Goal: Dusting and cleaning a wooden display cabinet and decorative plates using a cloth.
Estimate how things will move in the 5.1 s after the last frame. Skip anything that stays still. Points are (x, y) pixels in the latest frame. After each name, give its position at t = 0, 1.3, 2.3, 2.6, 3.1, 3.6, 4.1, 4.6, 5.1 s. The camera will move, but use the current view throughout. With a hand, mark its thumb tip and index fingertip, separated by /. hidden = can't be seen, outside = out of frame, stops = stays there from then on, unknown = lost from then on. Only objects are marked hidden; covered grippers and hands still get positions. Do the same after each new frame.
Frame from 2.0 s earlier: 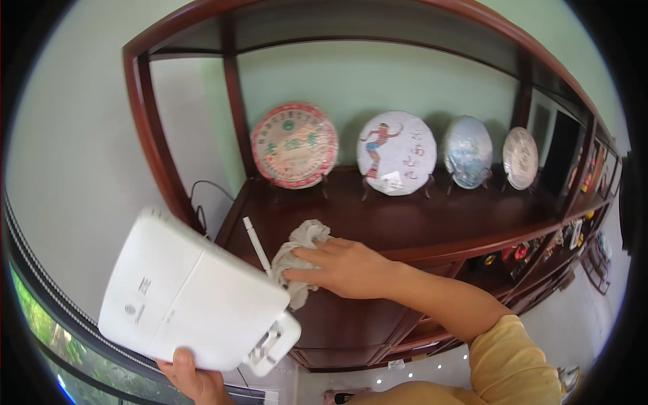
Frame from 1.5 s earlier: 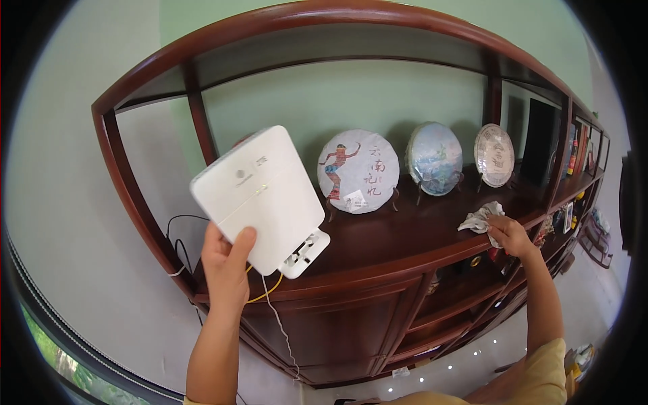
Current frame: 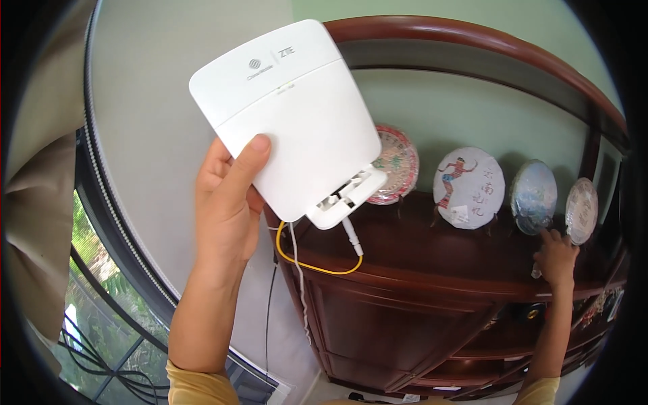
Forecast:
white ZTE router: (287, 122) (324, 121) (257, 137) (265, 148) (356, 211) (356, 193) (329, 195) stops
crumpled off-white cloth: (540, 265) (360, 247) (376, 279) (387, 248) (361, 150) (342, 145) (338, 148) (371, 157) (406, 208)
fiber cable with white connector sleeve: (352, 237) hidden (348, 220) (340, 186) (328, 139) (332, 136) (330, 140) (348, 145) (350, 164)
left hand: (261, 134)/(264, 119) (269, 151)/(288, 128) (192, 166)/(220, 141) (194, 182)/(223, 155) (339, 247)/(332, 211) (352, 222)/(341, 207) (331, 214)/(320, 207) (328, 210)/(316, 205) (327, 214)/(312, 207)
right hand: (542, 261)/(549, 235) (382, 206)/(362, 200) (382, 253)/(355, 256) (387, 224)/(368, 223) (368, 159)/(362, 153) (354, 150)/(339, 137) (348, 156)/(337, 139) (377, 161)/(367, 132) (411, 212)/(401, 188)

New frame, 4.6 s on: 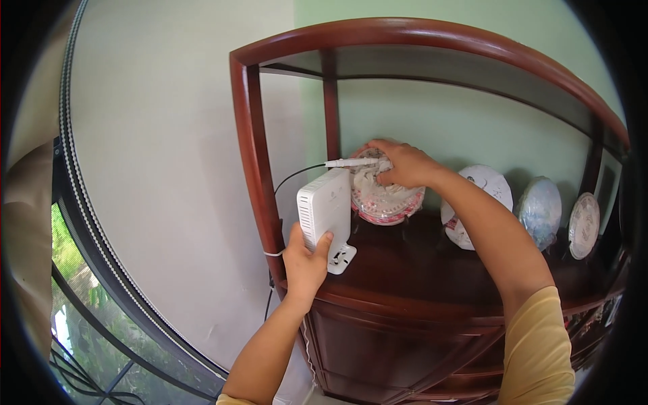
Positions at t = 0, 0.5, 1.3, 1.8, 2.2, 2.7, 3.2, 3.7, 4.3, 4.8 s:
crumpled off-white cloth: (374, 175) (412, 232) (460, 297) (463, 295) (466, 296) (470, 310) (464, 319) (466, 327) stops
white dancer-print tea cake on stand: (481, 200) (481, 200) (481, 200) (484, 208) (490, 214) (521, 233) (573, 242) stops
red-rimmed tea cake on stand: (387, 188) (387, 188) (387, 188) (387, 188) (387, 188) (387, 188) (387, 188) (387, 188) (387, 188) (375, 181)
fiber cable with white connector sleeve: (350, 162) (353, 187) stops
left hand: (329, 234)/(316, 227) (327, 238)/(311, 230) (446, 216)/(423, 209) (448, 219)/(444, 210) (452, 232)/(449, 222) (477, 257)/(474, 246) (537, 260)/(535, 254) (550, 266)/(550, 261) (474, 224)/(451, 219) (369, 213)/(351, 218)
right hand: (381, 179)/(370, 148) (418, 236)/(407, 210) (467, 306)/(474, 282) (467, 306)/(474, 280) (470, 306)/(477, 281) (476, 316)/(481, 294) (469, 323)/(470, 301) (473, 330)/(471, 310) (477, 329)/(476, 311) (477, 326)/(476, 308)

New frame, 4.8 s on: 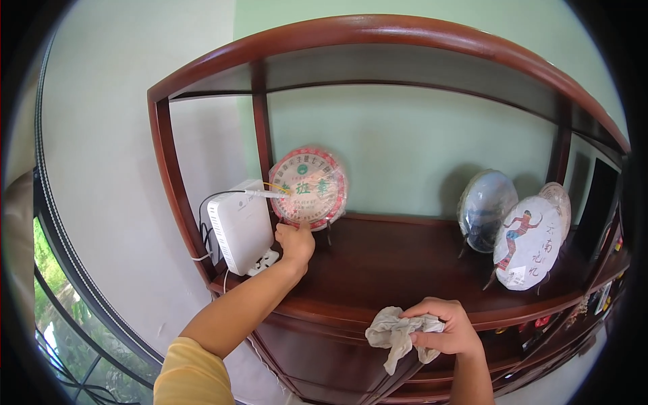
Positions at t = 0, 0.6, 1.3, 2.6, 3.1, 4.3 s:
crumpled off-white cloth: (398, 335) (399, 332) (402, 329) (405, 322) (446, 269) (285, 244)
red-rimmed tea cake on stand: (308, 188) (311, 188) (334, 190) (365, 198) (356, 182) hidden
left hand: (304, 221)/(288, 227) (300, 226)/(286, 220) (319, 229)/(316, 216) (354, 220)/(357, 218) (336, 220)/(343, 208) outside/(169, 393)
right hand: (408, 338)/(405, 318) (408, 336)/(405, 316) (408, 333)/(405, 312) (409, 326)/(407, 306) (444, 276)/(445, 254) (289, 246)/(277, 239)

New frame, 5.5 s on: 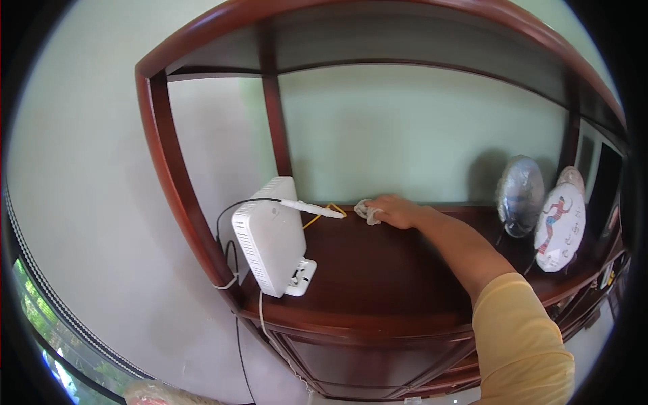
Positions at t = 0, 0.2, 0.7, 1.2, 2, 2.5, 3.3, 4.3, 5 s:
crumpled off-white cloth: (370, 211) (413, 210) (448, 216) (377, 223) (475, 278) (465, 271) (360, 227) hidden hidden
red-rimmed tea cake on stand: (172, 399) (192, 392) outside outside outside outside outside outside outside
right hand: (374, 218)/(365, 204) (417, 216)/(410, 202) (444, 225)/(446, 209) (372, 241)/(361, 227) (489, 283)/(476, 267) (467, 280)/(463, 249) (354, 227)/(357, 216) (294, 218)/(279, 219) (306, 215)/(293, 215)

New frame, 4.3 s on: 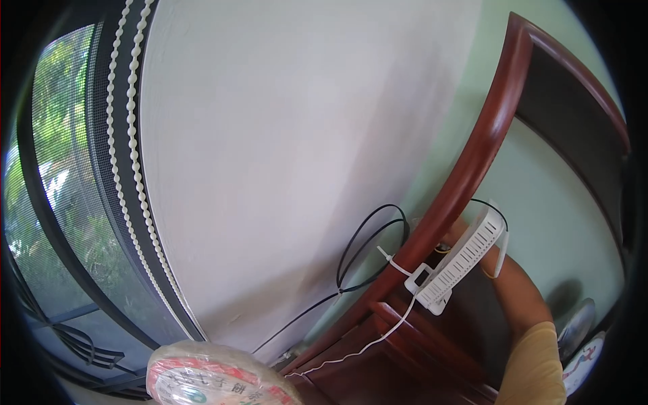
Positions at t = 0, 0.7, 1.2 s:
right hand: (435, 234)/(423, 225) (440, 237)/(430, 229) (444, 256)/(436, 244)

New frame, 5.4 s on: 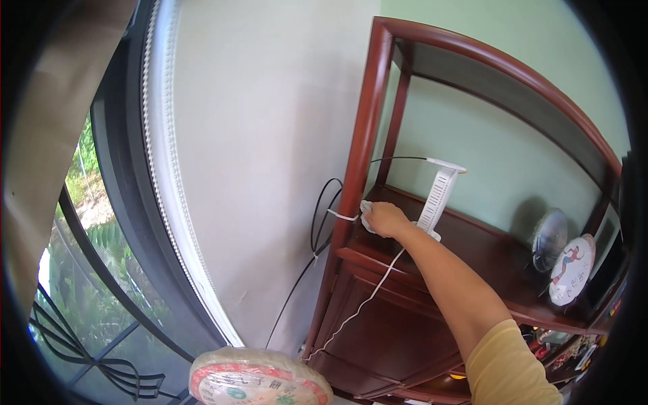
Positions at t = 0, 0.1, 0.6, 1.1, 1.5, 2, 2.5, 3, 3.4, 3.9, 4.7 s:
white ZTE router: (436, 201) (436, 201) (436, 201) (436, 201) (436, 201) (436, 201) (422, 203) (406, 202) stops
crumpled off-white cloth: (368, 216) (362, 221) (354, 243) (365, 24) (343, 233) (458, 250) (419, 245) (401, 249) (442, 235) (447, 273) (492, 287)
red-rimmed tea cake on stand: hidden (254, 384) (258, 360) (249, 332) (268, 342) (292, 354) (279, 362) (279, 355) (276, 363) (351, 299) (488, 203)
right hand: (366, 218)/(374, 219) (360, 222)/(367, 223) (353, 251)/(357, 230) (374, 32)/(361, 23) (336, 252)/(322, 245) (452, 233)/(452, 214) (414, 230)/(417, 204) (393, 229)/(407, 204) (435, 223)/(433, 216) (451, 298)/(448, 279) (490, 303)/(492, 290)

